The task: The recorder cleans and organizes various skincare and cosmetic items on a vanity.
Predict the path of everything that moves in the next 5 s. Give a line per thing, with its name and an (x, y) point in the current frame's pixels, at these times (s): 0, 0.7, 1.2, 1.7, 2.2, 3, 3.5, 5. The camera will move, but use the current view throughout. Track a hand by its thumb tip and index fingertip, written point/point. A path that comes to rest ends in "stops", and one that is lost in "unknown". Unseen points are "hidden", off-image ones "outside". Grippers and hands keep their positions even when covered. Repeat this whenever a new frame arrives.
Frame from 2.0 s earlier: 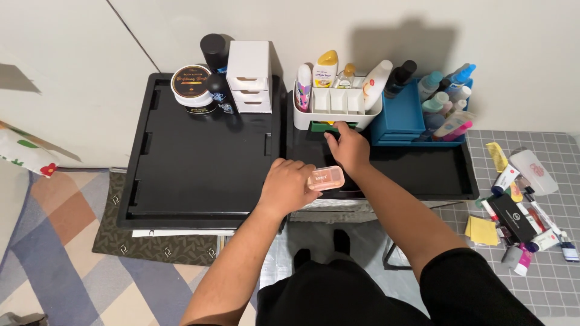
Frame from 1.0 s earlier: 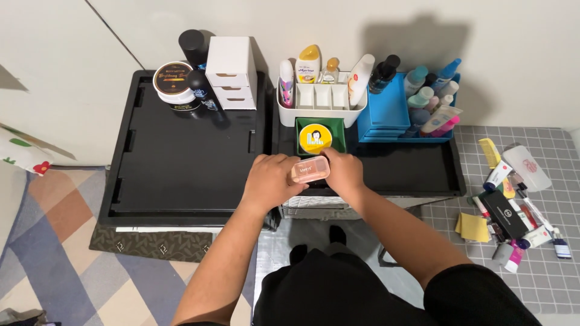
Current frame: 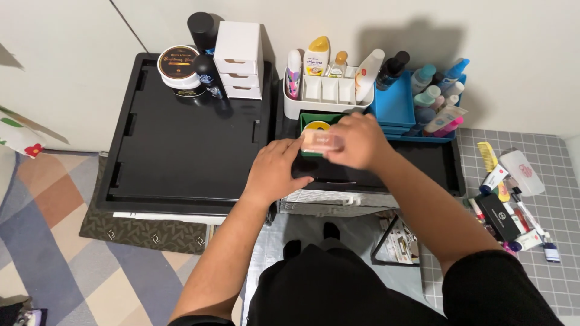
small pink translucent case: (321, 140) (322, 132) (334, 114) (334, 114) (334, 114) hidden hidden hidden
green organizer drawer: (321, 127) (321, 127) (327, 135) (329, 127) (327, 120) (321, 114) stops
left hand: (308, 180)/(302, 138) (309, 188)/(304, 149) (306, 179)/(303, 159) (307, 179)/(303, 159) (306, 178)/(302, 159) (305, 177)/(302, 160) (304, 178)/(300, 160) (550, 278)/(559, 251)
right hand: (329, 160)/(328, 138) (331, 148)/(330, 131) (310, 169)/(311, 165) (311, 153)/(312, 146) (310, 140)/(311, 133) (309, 126)/(309, 119) (308, 127)/(308, 120) outside

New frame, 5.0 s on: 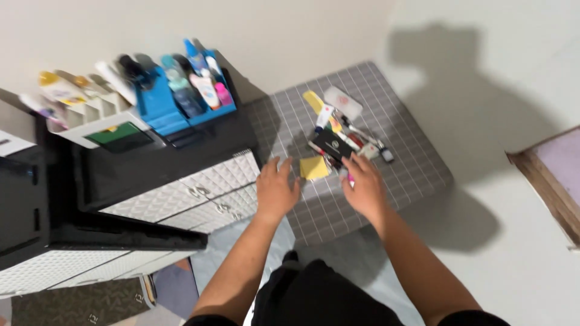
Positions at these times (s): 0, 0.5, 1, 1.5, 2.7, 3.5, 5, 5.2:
yellow cleaning cloth: (314, 168) (314, 168) (310, 160) (309, 161) (392, 168) (392, 144) (374, 117) (383, 103)
small navy dropper bottle with white cap: (386, 154) (386, 154) (386, 154) (386, 154) (383, 150) (364, 146) (367, 130) (366, 122)
left hand: (298, 181)/(290, 157) (305, 170)/(300, 150) (308, 178)/(300, 165) (329, 183)/(315, 175) (349, 165)/(346, 164) (375, 131)/(375, 128) (384, 118)/(384, 119) (372, 115)/(379, 119)
right hand: (341, 178)/(344, 159) (332, 165)/(332, 151) (318, 161)/(317, 153) (325, 156)/(326, 155) (386, 152)/(394, 150) (399, 128)/(389, 127) (384, 102)/(379, 105) (404, 87)/(402, 82)

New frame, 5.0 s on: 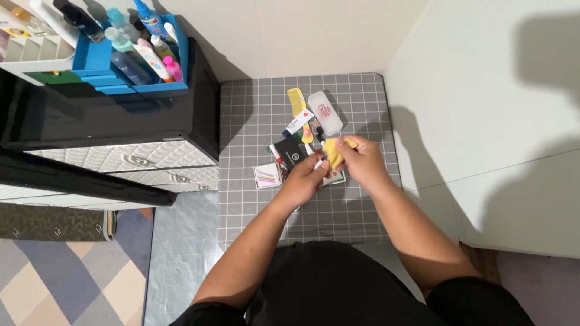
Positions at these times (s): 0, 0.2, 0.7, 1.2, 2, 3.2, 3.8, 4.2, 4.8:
yellow cleaning cloth: (335, 150) (339, 143) (320, 155) (329, 172) (313, 151) (319, 138) (329, 161) (329, 168) (324, 171)
small navy dropper bottle with white cap: (321, 162) (322, 153) (315, 151) (308, 148) hidden (307, 139) (297, 148) (300, 153) (294, 154)
left hand: (328, 163)/(332, 162) (317, 154)/(325, 161) (311, 149)/(326, 145) (294, 135)/(312, 131) (305, 144)/(317, 136) (312, 144)/(318, 141) (294, 139)/(305, 136) (322, 162)/(317, 145) (313, 157)/(307, 150)
right hand: (336, 144)/(331, 144) (349, 142)/(350, 135) (316, 172)/(317, 173) (344, 160)/(344, 163) (316, 176)/(308, 165) (322, 161)/(318, 140) (346, 152)/(328, 142) (330, 158)/(325, 152) (344, 167)/(337, 176)

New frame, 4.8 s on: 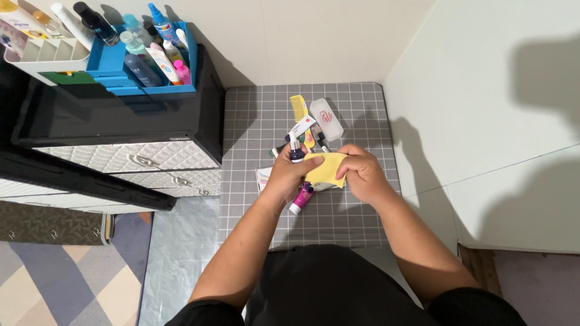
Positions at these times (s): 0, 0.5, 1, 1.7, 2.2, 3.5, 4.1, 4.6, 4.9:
yellow cleaning cloth: (326, 168) (351, 136) (314, 142) (336, 169) (286, 181) (243, 163) stops
small navy dropper bottle with white cap: (296, 152) (308, 160) (314, 162) (323, 165) (256, 155) (166, 135) (157, 124) (176, 116) (188, 92)
left hand: (315, 156)/(309, 149) (304, 146)/(309, 143) (311, 146)/(325, 142) (325, 167)/(320, 158) (265, 159)/(267, 152) (171, 146)/(178, 137) (162, 136)/(155, 120) (144, 119)/(137, 103) (139, 107)/(133, 100)
right hand: (345, 166)/(338, 174) (359, 143)/(357, 135) (328, 163)/(319, 142) (330, 170)/(319, 163) (291, 177)/(284, 169) (175, 132)/(176, 126) (173, 123)/(176, 115) (190, 112)/(191, 110) (201, 90)/(205, 87)

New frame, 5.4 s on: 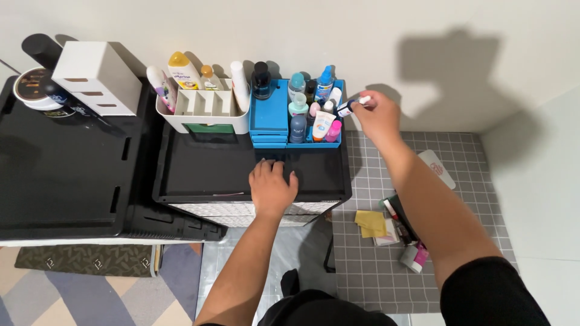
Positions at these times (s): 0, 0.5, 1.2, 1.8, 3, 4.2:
small navy dropper bottle with white cap: (349, 107) (344, 108) (280, 85) (275, 80) (276, 85) (276, 85)
left hand: (292, 174)/(281, 164) (293, 174)/(281, 162) (292, 174)/(280, 163) (292, 174)/(281, 163) (290, 173)/(281, 162) (399, 243)/(404, 226)
right hand: (354, 102)/(361, 92) (344, 104)/(349, 95) (278, 78)/(281, 69) (273, 80)/(276, 70) (289, 76)/(293, 64) (474, 227)/(475, 215)

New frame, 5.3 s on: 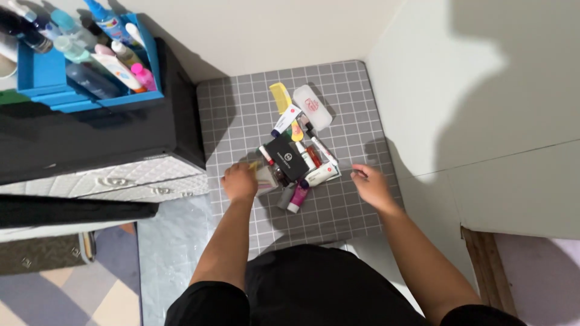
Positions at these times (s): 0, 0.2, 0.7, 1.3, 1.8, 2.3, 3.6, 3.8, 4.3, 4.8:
yellow cleaning cloth: (253, 168) (280, 157) (342, 166) (332, 195) (342, 193) (327, 157) (285, 158) (287, 183) (305, 180) (313, 157)
white tube with red logo and navy cap: (320, 175) (320, 175) (320, 175) (314, 179) (311, 185) (303, 154) (282, 137) (258, 126) (294, 154) (295, 154)
left hand: (250, 169)/(248, 163) (277, 162)/(273, 157) (279, 199)/(272, 185) (269, 201)/(262, 190) (304, 201)/(292, 180) (299, 173)/(301, 172) (271, 153)/(285, 149) (263, 149)/(267, 145) (294, 170)/(292, 164) (290, 176)/(290, 170)
right hand: (352, 173)/(353, 165) (337, 169)/(334, 168) (349, 164)/(347, 159) (322, 186)/(321, 168) (325, 190)/(325, 181) (330, 157)/(327, 148) (287, 189)/(280, 180) (299, 182)/(291, 178) (308, 171)/(296, 165) (328, 154)/(313, 147)

